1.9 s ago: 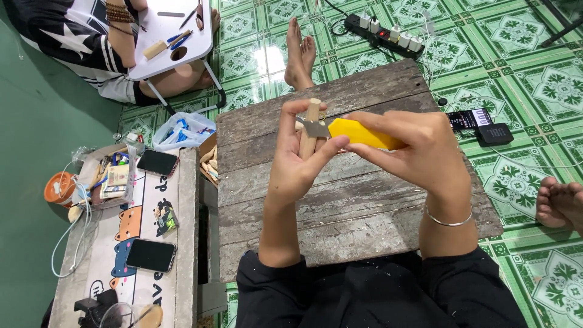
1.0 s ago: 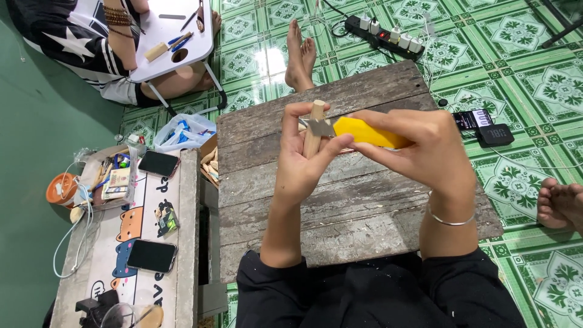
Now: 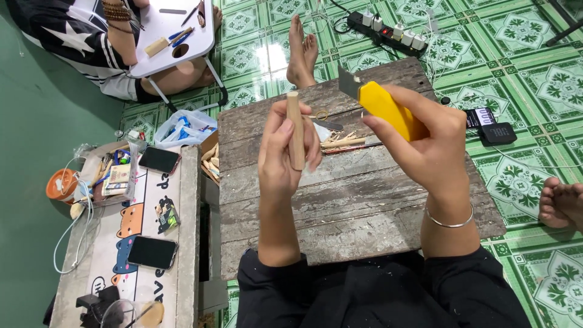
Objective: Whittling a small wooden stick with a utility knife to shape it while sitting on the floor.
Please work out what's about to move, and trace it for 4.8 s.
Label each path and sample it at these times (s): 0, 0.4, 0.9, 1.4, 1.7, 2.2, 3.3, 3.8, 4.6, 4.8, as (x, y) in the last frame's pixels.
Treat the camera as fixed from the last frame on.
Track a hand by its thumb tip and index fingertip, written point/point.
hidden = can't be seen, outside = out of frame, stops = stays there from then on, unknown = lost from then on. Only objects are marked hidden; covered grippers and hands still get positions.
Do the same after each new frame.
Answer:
yellow utility knife: (386, 109) (389, 108) (351, 125) (357, 123) (359, 120) (361, 119) (361, 115) (351, 129) (361, 152) (361, 151)
pale whittled wooden stick: (295, 130) (297, 113) (300, 87) (315, 87) (317, 85) (318, 87) (317, 89) (309, 104) (310, 145) (309, 147)
left hand: (290, 122)/(305, 104) (286, 124)/(271, 106) (298, 122)/(287, 88) (306, 124)/(301, 90) (307, 124)/(301, 88) (308, 125)/(303, 90) (307, 128)/(303, 94) (295, 136)/(292, 94) (284, 119)/(327, 93) (293, 130)/(328, 97)
right hand: (366, 117)/(379, 87) (369, 118)/(383, 88) (340, 134)/(335, 101) (351, 130)/(343, 103) (352, 127)/(345, 100) (355, 125)/(346, 98) (352, 125)/(352, 93) (342, 135)/(341, 103) (357, 161)/(346, 132) (356, 161)/(344, 131)

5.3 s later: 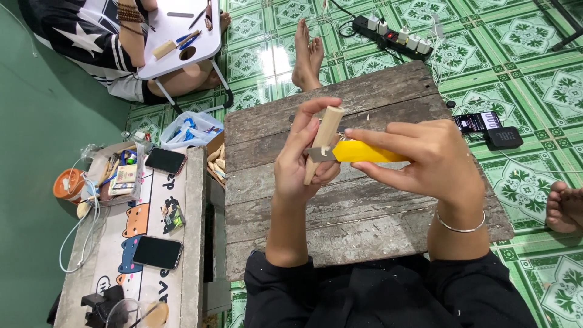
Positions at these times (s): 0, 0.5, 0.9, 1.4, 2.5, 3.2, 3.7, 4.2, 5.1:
yellow utility knife: (364, 151) (360, 140) (434, 75) (370, 143) (487, 62) (374, 149) (373, 139) (367, 126) (345, 150)
pale whittled wooden stick: (322, 143) (320, 129) (330, 141) (326, 134) (331, 147) (330, 140) (329, 136) (327, 124) (321, 144)
left hand: (315, 121)/(333, 98) (302, 113)/(324, 83) (313, 122)/(342, 98) (311, 113)/(331, 84) (317, 126)/(345, 102) (314, 117)/(348, 89) (309, 117)/(342, 86) (313, 103)/(339, 76) (340, 154)/(329, 125)
right hand: (362, 159)/(353, 131) (351, 144)/(352, 118) (419, 77)/(423, 77) (363, 154)/(359, 123) (468, 65)/(490, 33) (366, 157)/(361, 130) (367, 146)/(362, 118) (360, 134)/(357, 113) (345, 157)/(342, 142)

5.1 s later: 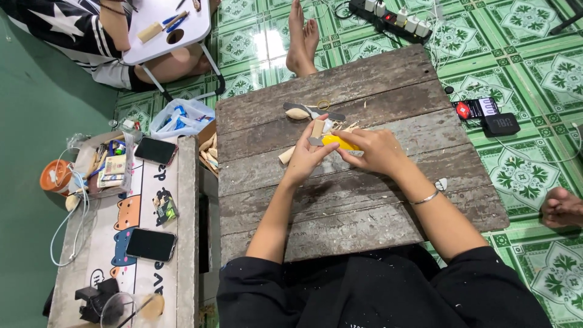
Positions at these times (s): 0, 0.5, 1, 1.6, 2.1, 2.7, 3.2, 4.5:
left hand: (335, 148)/(323, 116) (334, 147)/(320, 119) (339, 141)/(323, 116) (342, 141)/(328, 139) (336, 137)/(322, 148) (339, 145)/(331, 136) (334, 137)/(327, 149) (346, 137)/(332, 141)

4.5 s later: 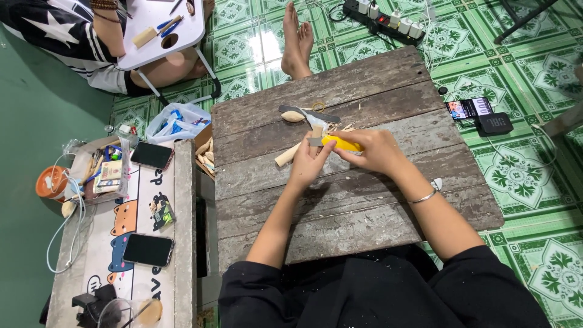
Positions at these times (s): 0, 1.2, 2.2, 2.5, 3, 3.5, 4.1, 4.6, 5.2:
left hand: (342, 138)/(329, 141) (337, 141)/(325, 150) (331, 131)/(322, 147) (337, 139)/(326, 142) (331, 137)/(322, 136) (337, 146)/(327, 143) (336, 135)/(325, 143) (336, 145)/(322, 151) (331, 128)/(324, 143)

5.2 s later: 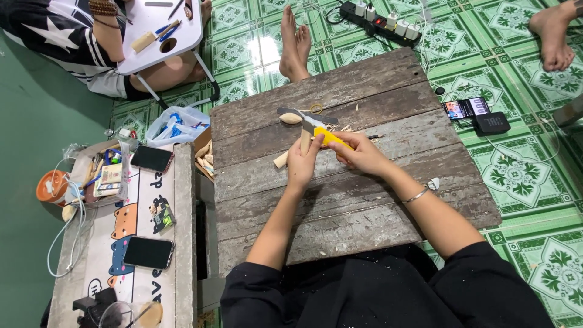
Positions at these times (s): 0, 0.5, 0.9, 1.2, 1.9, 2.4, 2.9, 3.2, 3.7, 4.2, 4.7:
yellow utility knife: (331, 139) (334, 142) (335, 141) (336, 136) (335, 142) (330, 137) (360, 115) (356, 113) (329, 135) (327, 141) (327, 141)
pale whittled wooden stick: (305, 140) (310, 144) (308, 146) (306, 141) (307, 145) (305, 142) (304, 131) (308, 125) (310, 116) (316, 116) (317, 115)
left hand: (328, 130)/(321, 145) (329, 142)/(319, 150) (333, 142)/(315, 158) (331, 137)/(315, 153) (332, 138)/(318, 152) (323, 134)/(320, 145) (295, 130)/(295, 125) (293, 130)/(288, 121) (298, 133)/(301, 119) (304, 135)/(305, 121) (307, 134)/(307, 120)
right hand: (334, 143)/(322, 133) (338, 146)/(326, 141) (339, 146)/(327, 137) (340, 139)/(329, 131) (339, 146)/(327, 140) (334, 140)/(324, 134) (363, 111)/(353, 103) (345, 125)/(354, 93) (329, 143)/(322, 120) (324, 150)/(316, 130) (325, 149)/(317, 131)

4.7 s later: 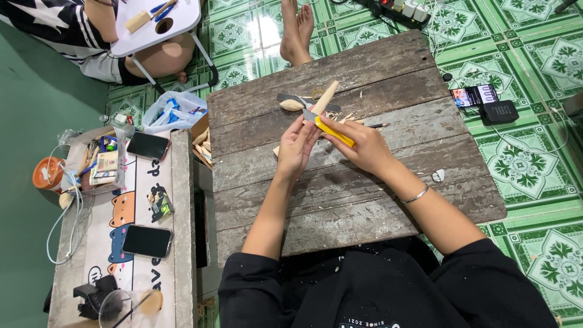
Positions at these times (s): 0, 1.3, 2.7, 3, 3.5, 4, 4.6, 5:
yellow utility knife: (332, 130) (372, 94) (346, 123) (379, 92) (345, 127) (339, 133) (382, 91) (384, 99)
pale whittled wooden stick: (322, 103) (321, 105) (322, 105) (322, 106) (320, 104) (321, 104) (318, 105) (334, 117)
left hand: (310, 123)/(310, 107) (312, 112)/(318, 93) (311, 125)/(313, 109) (307, 124)/(310, 108) (302, 125)/(309, 109) (306, 125)/(311, 107) (304, 126)/(309, 109) (318, 131)/(326, 117)
right hand: (329, 139)/(321, 119) (370, 110)/(364, 92) (344, 131)/(337, 113) (369, 95)/(371, 75) (343, 136)/(338, 115) (337, 140)/(329, 123) (373, 101)/(376, 78) (380, 104)/(380, 87)

